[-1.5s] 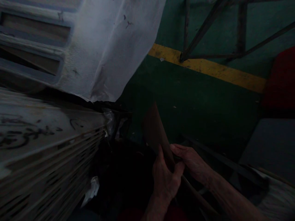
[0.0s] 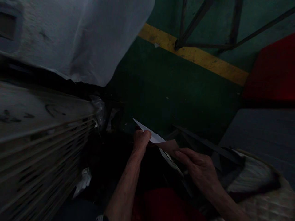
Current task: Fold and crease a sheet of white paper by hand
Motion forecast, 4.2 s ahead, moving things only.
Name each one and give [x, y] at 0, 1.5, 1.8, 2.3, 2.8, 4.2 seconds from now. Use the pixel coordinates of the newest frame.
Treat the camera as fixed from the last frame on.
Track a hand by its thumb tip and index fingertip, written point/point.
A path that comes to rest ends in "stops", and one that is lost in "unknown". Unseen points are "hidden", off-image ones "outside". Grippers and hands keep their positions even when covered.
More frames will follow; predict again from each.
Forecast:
white paper sheet: [161, 143] [181, 140] [178, 124] [165, 136] [157, 136] [150, 141]
right hand: [178, 152]/[174, 157] [194, 149]/[185, 153] [180, 165]/[180, 151] [169, 171]/[169, 155] [167, 157]/[161, 150] [162, 158]/[158, 155]

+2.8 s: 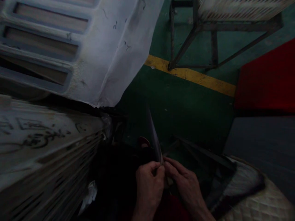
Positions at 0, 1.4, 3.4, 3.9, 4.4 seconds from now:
white paper sheet: [157, 146] [151, 150] [166, 163] [166, 161] [169, 169]
left hand: [163, 166]/[168, 167] [161, 170]/[164, 170] [165, 172]/[159, 165] [165, 173]/[158, 166] [163, 173]/[161, 170]
right hand: [166, 164]/[162, 159] [163, 165]/[160, 164] [204, 204]/[206, 203] unknown

